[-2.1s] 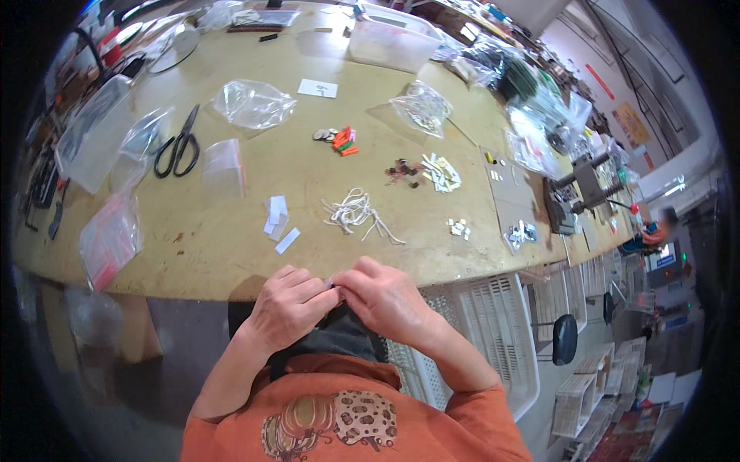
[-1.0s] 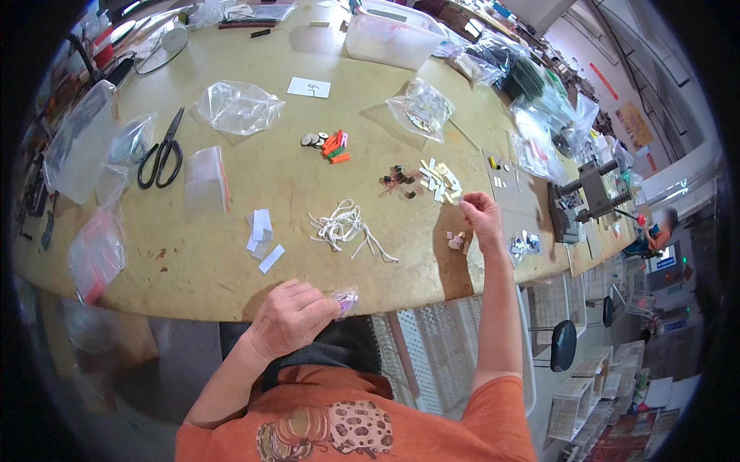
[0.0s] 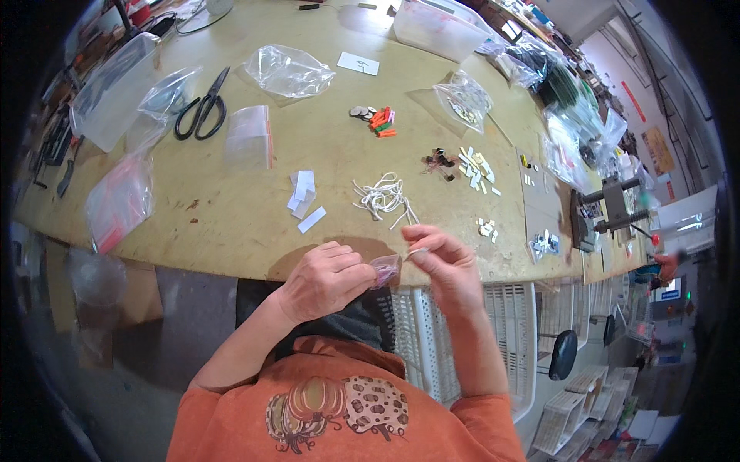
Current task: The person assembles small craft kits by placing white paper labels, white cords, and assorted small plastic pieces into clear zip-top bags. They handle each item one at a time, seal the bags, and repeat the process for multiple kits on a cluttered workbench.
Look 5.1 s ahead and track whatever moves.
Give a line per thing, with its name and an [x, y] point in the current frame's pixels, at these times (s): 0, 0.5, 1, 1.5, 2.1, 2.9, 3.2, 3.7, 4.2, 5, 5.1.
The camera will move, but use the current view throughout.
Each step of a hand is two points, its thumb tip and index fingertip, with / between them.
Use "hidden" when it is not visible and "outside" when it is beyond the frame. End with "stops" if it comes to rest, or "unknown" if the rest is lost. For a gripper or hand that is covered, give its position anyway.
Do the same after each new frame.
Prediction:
small zip bag with purple piece: [384, 270] [391, 281] [396, 290] [398, 287] [393, 295] [386, 297] [379, 299] [358, 311] [359, 305] [546, 238] [539, 247]
cream plastic strip: [414, 253] [396, 273] [380, 291] [381, 290] [381, 288] [381, 286] [380, 288] [372, 294] [363, 300] hidden hidden
small white square piece: hidden hidden hidden hidden [498, 231] [504, 238] [413, 278] hidden hidden hidden hidden
left hand: [370, 282]/[368, 277] [364, 298]/[363, 296] [366, 298]/[366, 294] [365, 293]/[364, 289] [367, 294]/[363, 290] [367, 294]/[363, 291] [368, 300]/[366, 296] [361, 299]/[359, 295] [351, 284]/[356, 269] [346, 285]/[346, 286] [357, 289]/[354, 287]
right hand: [414, 253]/[415, 245] [386, 300]/[372, 286] [454, 264]/[451, 254] [491, 234]/[494, 235] [501, 228]/[505, 229] [504, 227]/[504, 223] [419, 278]/[420, 272] [388, 304]/[385, 291] [382, 288]/[381, 283] [530, 246]/[530, 240] [532, 252]/[533, 250]

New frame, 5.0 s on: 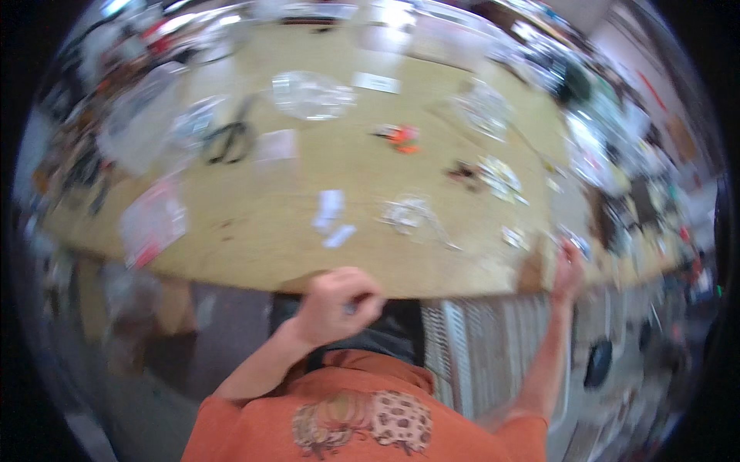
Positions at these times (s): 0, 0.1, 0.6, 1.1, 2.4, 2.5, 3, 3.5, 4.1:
stack of empty zip bags: [276, 155] [276, 155] [276, 162] [284, 188] [281, 194] [278, 187] [257, 173] stops
small clear zip bag: hidden hidden hidden hidden [264, 243] [264, 243] [264, 243] [307, 270] [334, 281]
left hand: [371, 297]/[370, 298] [381, 300]/[378, 298] [272, 187]/[271, 156] [286, 199]/[295, 166] [262, 192]/[264, 184] [262, 189]/[263, 178] [251, 234]/[242, 220] [287, 270]/[278, 273] [332, 305]/[326, 289]
right hand: [557, 251]/[557, 245] [561, 257]/[562, 255] [545, 249]/[546, 239] [503, 245]/[497, 237] [422, 274]/[413, 265] [421, 275]/[414, 267] [411, 289]/[402, 281] [340, 289]/[334, 289] [339, 295]/[339, 304]

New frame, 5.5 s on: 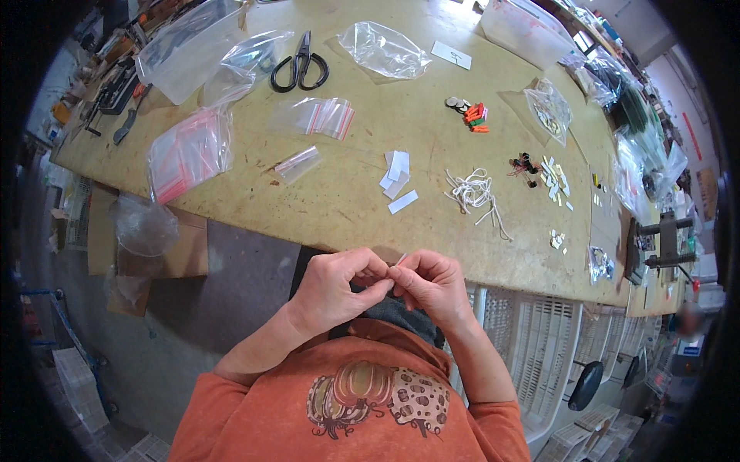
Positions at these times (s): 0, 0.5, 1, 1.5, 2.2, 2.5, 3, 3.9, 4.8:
small clear zip bag: [390, 263] [386, 264] [386, 266] [393, 266] [388, 265] [393, 268] [391, 268] [366, 250] [417, 306]
white paper label: [402, 202] [402, 202] [402, 202] [402, 202] [402, 202] [402, 202] [402, 202] [412, 260] [420, 307]
left hand: [388, 281]/[381, 271] [382, 277]/[379, 270] [376, 280]/[376, 275] [378, 273]/[377, 273] [384, 288]/[382, 283] [380, 279]/[375, 274] [375, 293]/[376, 291] [366, 275]/[361, 271] [400, 328]/[407, 324]
right hand: [393, 268]/[394, 276] [388, 267]/[389, 277] [386, 274]/[391, 283] [389, 277]/[397, 284] [392, 281]/[399, 288] [390, 277]/[398, 283] [397, 272]/[405, 286] [411, 270]/[411, 256] [419, 334]/[409, 319]

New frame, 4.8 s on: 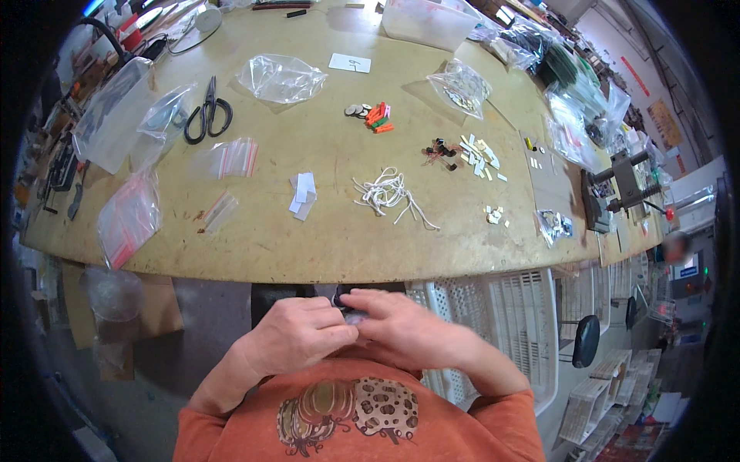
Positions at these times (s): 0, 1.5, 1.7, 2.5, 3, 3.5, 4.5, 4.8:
small clear zip bag: [351, 316] hidden [336, 276] [340, 259] [337, 248] [347, 253] [375, 273] [375, 273]
orange plastic piece: [385, 129] [385, 129] [385, 129] [385, 129] [384, 150] [334, 254] hidden hidden
small black component with wires: hidden hidden hidden hidden hidden [448, 160] [448, 160] [458, 185]
left hand: [340, 341]/[344, 336] [344, 313]/[345, 312] [325, 284]/[318, 282] [329, 274]/[325, 274] [331, 263]/[324, 260] [335, 268]/[333, 265] [365, 275]/[361, 271] [365, 278]/[361, 273]
right hand: [364, 343]/[351, 330] [370, 311]/[352, 304] [394, 232]/[368, 223] [401, 103]/[400, 100] [384, 153]/[381, 150] [358, 255]/[354, 240] [450, 173]/[453, 165] [455, 187]/[457, 182]

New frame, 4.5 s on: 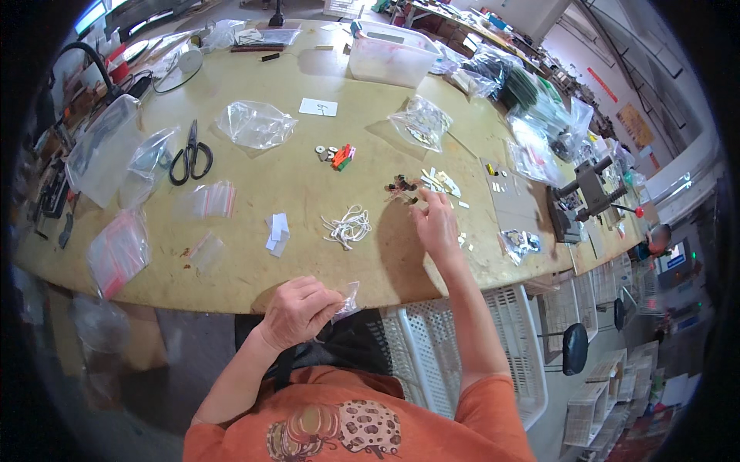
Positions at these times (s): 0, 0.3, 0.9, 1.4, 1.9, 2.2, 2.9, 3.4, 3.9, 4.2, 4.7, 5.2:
small clear zip bag: [347, 301] [347, 302] [341, 296] [341, 304] [338, 309] [342, 310] [351, 311] [360, 312] stops
small black component with wires: [413, 201] [421, 217] [370, 282] [354, 294] [344, 319] hidden hidden hidden hidden hidden hidden hidden
left hand: [338, 304]/[334, 300] [338, 307]/[335, 303] [335, 306]/[327, 302] [332, 317]/[331, 313] [333, 324]/[332, 321] [349, 325]/[347, 323] [347, 330]/[347, 328] [348, 320]/[344, 316] stops
right hand: [415, 206]/[417, 198] [420, 219]/[423, 214] [392, 287]/[385, 269] [382, 310]/[368, 290] [350, 320]/[345, 308] [366, 321]/[351, 315] [370, 331]/[359, 324] [456, 204]/[459, 203] [465, 207]/[469, 202] [466, 212]/[469, 211] stops

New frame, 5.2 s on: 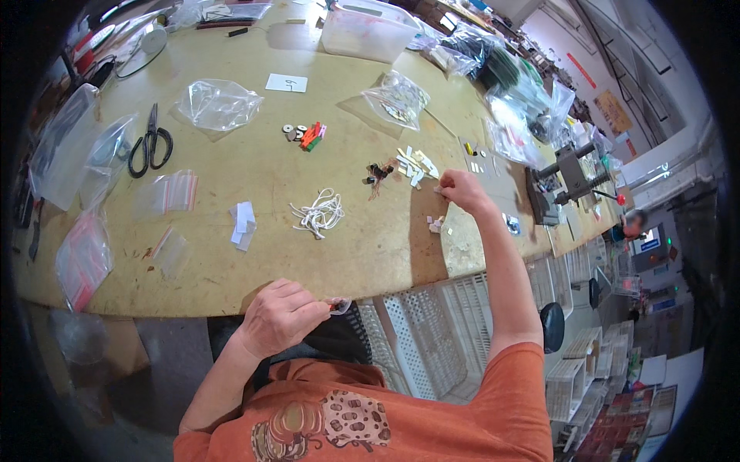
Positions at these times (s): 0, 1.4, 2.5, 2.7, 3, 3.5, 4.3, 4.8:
small clear zip bag: [339, 305] [322, 311] [300, 322] [297, 317] [297, 317] [313, 318] [477, 241] [471, 244]
orange plastic piece: hidden [326, 310] [308, 321] [303, 319] [304, 318] hidden hidden hidden
small black component with wires: hidden hidden [329, 314] [325, 313] hidden hidden [476, 243] hidden
cream plastic strip: [437, 189] hidden [312, 315] [303, 313] hidden hidden hidden hidden
left hand: [322, 316]/[321, 311] [317, 321]/[312, 318] [296, 309]/[297, 306] [291, 303]/[294, 291] [288, 303]/[291, 284] [293, 314]/[289, 315] [287, 308]/[288, 311] [296, 311]/[290, 311]
right hand: [438, 191]/[442, 188] [382, 286]/[385, 276] [326, 302]/[324, 288] [327, 296]/[326, 291] [325, 293]/[324, 293] [320, 307]/[319, 303] [492, 235]/[490, 232] [389, 271]/[384, 260]

